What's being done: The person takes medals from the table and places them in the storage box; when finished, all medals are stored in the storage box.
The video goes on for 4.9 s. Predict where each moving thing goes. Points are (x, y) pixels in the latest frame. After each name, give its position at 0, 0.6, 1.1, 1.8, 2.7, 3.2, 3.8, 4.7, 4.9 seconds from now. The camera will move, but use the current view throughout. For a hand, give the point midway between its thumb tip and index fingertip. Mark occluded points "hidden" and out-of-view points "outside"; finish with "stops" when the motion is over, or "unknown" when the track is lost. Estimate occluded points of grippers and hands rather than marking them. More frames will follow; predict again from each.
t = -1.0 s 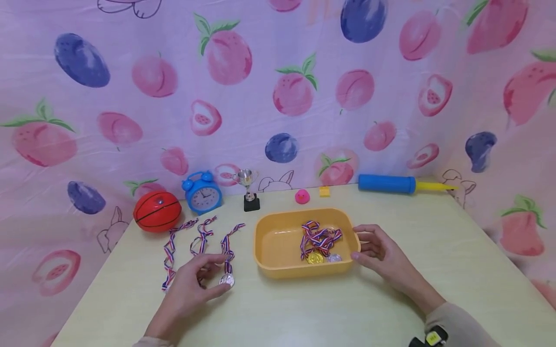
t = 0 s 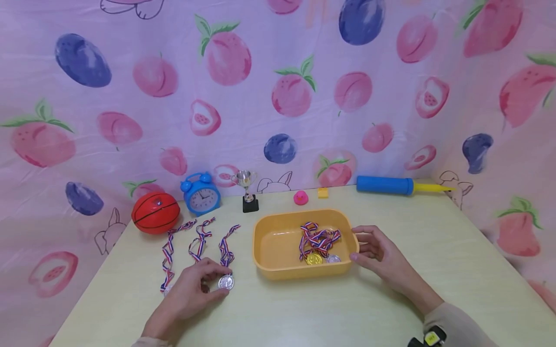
silver medal with striped ribbon: (226, 282) (222, 277) (223, 263) (224, 238) (230, 191) (255, 180) (279, 214) (288, 257) (289, 254)
left hand: (235, 272) (231, 270) (231, 255) (232, 232) (239, 189) (263, 181) (282, 212) (285, 236) (285, 234)

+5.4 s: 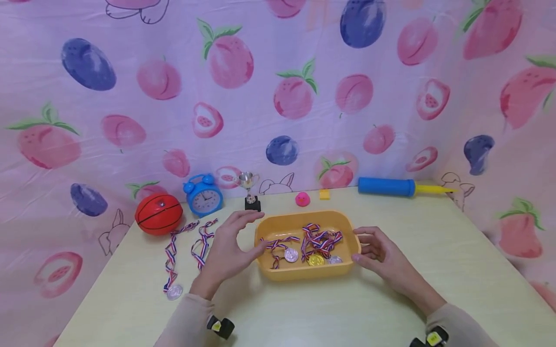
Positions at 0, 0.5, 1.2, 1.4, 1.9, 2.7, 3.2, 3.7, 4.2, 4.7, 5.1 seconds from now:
silver medal with striped ribbon: (202, 255) (202, 255) (202, 255) (202, 255) (205, 290) (203, 291) (203, 290) (201, 280) (202, 268) (207, 244) (214, 225)
left hand: (267, 224) (234, 232) (221, 263) (221, 268) (216, 277) (211, 283) (213, 283) (212, 272) (212, 261) (217, 240) (224, 222)

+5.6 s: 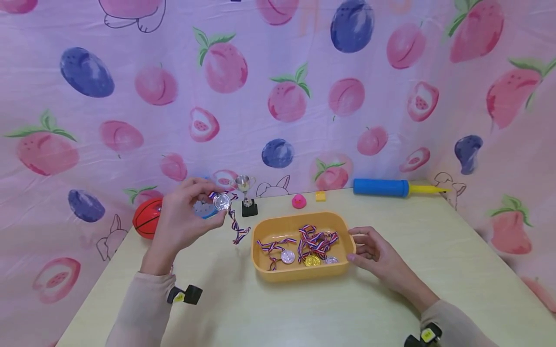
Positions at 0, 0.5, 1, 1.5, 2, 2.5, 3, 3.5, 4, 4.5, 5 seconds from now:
silver medal with striped ribbon: (222, 201) (239, 184) (268, 185) (284, 208) (288, 235) (296, 262) stops
left hand: (229, 201) (246, 185) (273, 186) (288, 208) (291, 232) (293, 241) (271, 232) (231, 240) (205, 257) (196, 266) (192, 273)

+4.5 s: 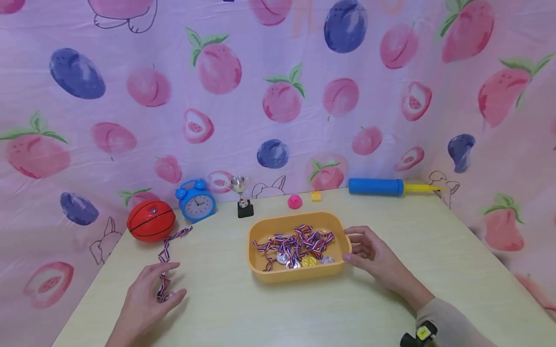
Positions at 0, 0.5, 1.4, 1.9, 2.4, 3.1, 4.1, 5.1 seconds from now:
silver medal with striped ribbon: (166, 296) (166, 296) (167, 297) (167, 297) (172, 292) (180, 278) (196, 232) (224, 171)
left hand: (192, 268) (187, 275) (182, 285) (184, 286) (187, 282) (193, 270) (209, 229) (235, 175)

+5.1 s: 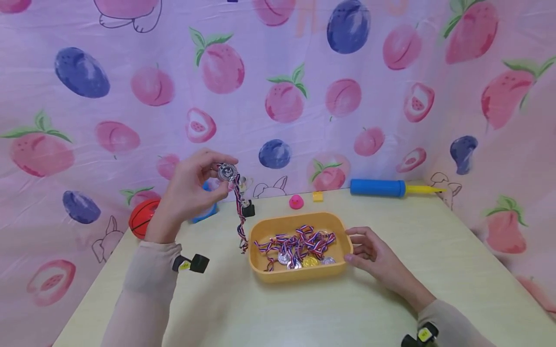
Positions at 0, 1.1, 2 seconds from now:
silver medal with striped ribbon: (227, 172) (270, 187) (283, 228)
left hand: (238, 175) (275, 188) (287, 225)

